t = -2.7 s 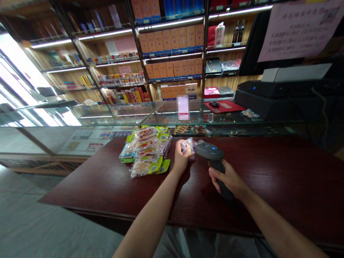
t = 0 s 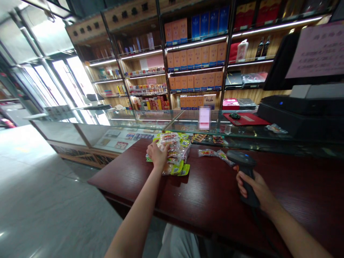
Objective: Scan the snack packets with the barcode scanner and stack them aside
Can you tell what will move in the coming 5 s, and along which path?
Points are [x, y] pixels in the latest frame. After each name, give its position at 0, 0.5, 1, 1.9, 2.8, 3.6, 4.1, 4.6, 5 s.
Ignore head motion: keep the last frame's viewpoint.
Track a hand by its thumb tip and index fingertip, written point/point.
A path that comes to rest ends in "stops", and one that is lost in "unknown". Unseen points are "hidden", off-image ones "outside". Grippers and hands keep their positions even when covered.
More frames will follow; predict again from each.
dark gray barcode scanner: [245, 169] [247, 167] [250, 165] [243, 166] stops
small clear snack packet: [206, 153] [206, 153] [209, 154] [210, 154] hidden [215, 153] [208, 153] stops
left hand: [168, 145]/[158, 141] [193, 145]/[192, 137] [209, 153]/[211, 155] [215, 153]/[209, 149] unknown
right hand: [238, 172]/[236, 170] [240, 169]/[238, 167] [242, 166]/[240, 165] [237, 169]/[234, 167] stops

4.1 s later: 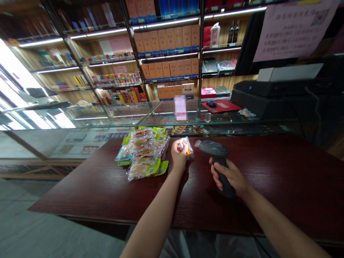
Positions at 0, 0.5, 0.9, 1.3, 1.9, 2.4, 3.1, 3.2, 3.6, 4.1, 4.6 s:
dark gray barcode scanner: [218, 159] [218, 160] [218, 160] [220, 159] [223, 159] [221, 160] [221, 160] [223, 159] [228, 154] [232, 152] [224, 155]
small clear snack packet: [185, 148] [184, 148] [184, 149] [184, 148] [175, 140] [139, 130] [141, 134] stops
small clear snack packet: [198, 144] [198, 144] [198, 144] [198, 144] [198, 144] [198, 144] [198, 144] [198, 144] [198, 144] [207, 149] [196, 148]
left hand: [187, 146]/[184, 142] [185, 145]/[180, 143] [185, 145]/[179, 143] [186, 144]/[180, 141] [179, 138]/[174, 137] [143, 134]/[138, 128] [145, 135]/[143, 125] [146, 133]/[144, 124] [187, 143]/[188, 133] [203, 149]/[205, 149] [195, 152]/[193, 144]
right hand: [213, 163]/[211, 163] [213, 164]/[209, 162] [213, 164]/[209, 161] [215, 162]/[211, 159] [217, 162]/[214, 161] [216, 162]/[213, 161] [217, 162]/[214, 160] [218, 161]/[214, 160] [223, 154]/[221, 152] [226, 150]/[224, 150] [222, 152]/[217, 153]

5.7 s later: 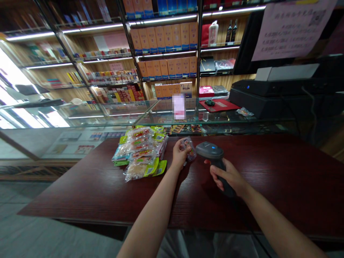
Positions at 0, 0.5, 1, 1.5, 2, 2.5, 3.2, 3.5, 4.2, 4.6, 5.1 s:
dark gray barcode scanner: [216, 161] [218, 159] [218, 160] [218, 160] [218, 159] [219, 159] [219, 160] [219, 160] [218, 161] [220, 160] [224, 158]
left hand: [192, 148]/[187, 141] [191, 149]/[188, 142] [191, 150]/[188, 142] [191, 149]/[187, 142] [197, 152]/[195, 143] [199, 152]/[196, 143] [189, 148]/[186, 141] [190, 148]/[185, 141] [190, 148]/[184, 142] [192, 148]/[185, 142] [190, 146]/[184, 142]
right hand: [209, 166]/[207, 163] [211, 164]/[211, 164] [211, 165]/[211, 165] [211, 164]/[210, 165] [211, 163]/[211, 164] [211, 163]/[211, 164] [212, 165]/[210, 165] [213, 164]/[211, 161] [212, 165]/[212, 165] [213, 163]/[212, 160] [219, 158]/[214, 157]

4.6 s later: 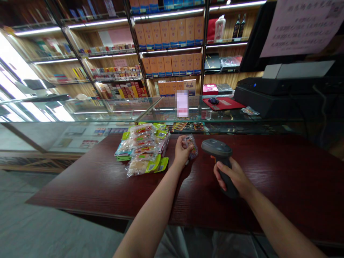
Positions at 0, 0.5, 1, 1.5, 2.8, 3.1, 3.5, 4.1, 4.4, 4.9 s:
dark gray barcode scanner: [222, 159] [227, 157] [226, 158] [224, 158] [215, 161] [214, 162] [217, 165] stops
small clear snack packet: [189, 145] [188, 144] [171, 128] [135, 117] [140, 129] stops
small clear snack packet: hidden [142, 159] [142, 159] [142, 159] [142, 159] [142, 159] [142, 159] [142, 159] [145, 161] [151, 154]
left hand: [194, 146]/[187, 139] [191, 144]/[186, 140] [176, 133]/[168, 122] [139, 119]/[135, 118] [140, 138]/[145, 133] [140, 156]/[146, 151] [144, 164]/[146, 162] [142, 165]/[142, 166] [143, 170]/[147, 167] [154, 160]/[155, 155]
right hand: [215, 161]/[214, 159] [221, 157]/[216, 156] [221, 159]/[216, 157] [219, 159]/[214, 158] [209, 162]/[205, 158] [209, 164]/[204, 158] [214, 167]/[206, 161] stops

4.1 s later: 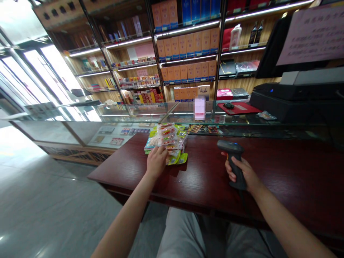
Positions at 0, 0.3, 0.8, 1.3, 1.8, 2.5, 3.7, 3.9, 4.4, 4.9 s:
small clear snack packet: [167, 152] [169, 153] [174, 148] [199, 144] [202, 144] [202, 146] [208, 147] [209, 147] [201, 145] [201, 145]
left hand: [169, 155]/[168, 156] [169, 159]/[172, 157] [178, 151]/[179, 148] [200, 140]/[201, 142] [205, 146]/[201, 145] [207, 147]/[204, 141] [213, 150]/[211, 141] [214, 150]/[211, 141] [206, 144]/[202, 140] [206, 144]/[201, 140]

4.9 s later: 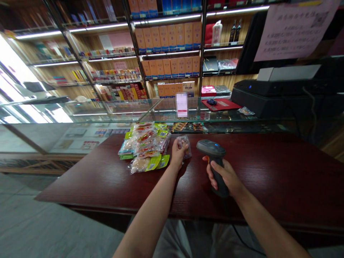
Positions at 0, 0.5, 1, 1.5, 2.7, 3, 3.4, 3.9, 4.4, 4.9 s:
dark gray barcode scanner: [216, 160] [215, 159] [215, 159] [214, 160] [206, 154] [212, 159] [220, 166] [218, 164] [222, 169] [216, 162]
right hand: [210, 161]/[206, 161] [210, 161]/[206, 161] [209, 162]/[206, 162] [207, 161]/[206, 163] [197, 155]/[201, 159] [203, 160]/[205, 163] [210, 169]/[210, 171] [209, 167]/[210, 169] [210, 172]/[212, 174] [207, 163]/[206, 161]

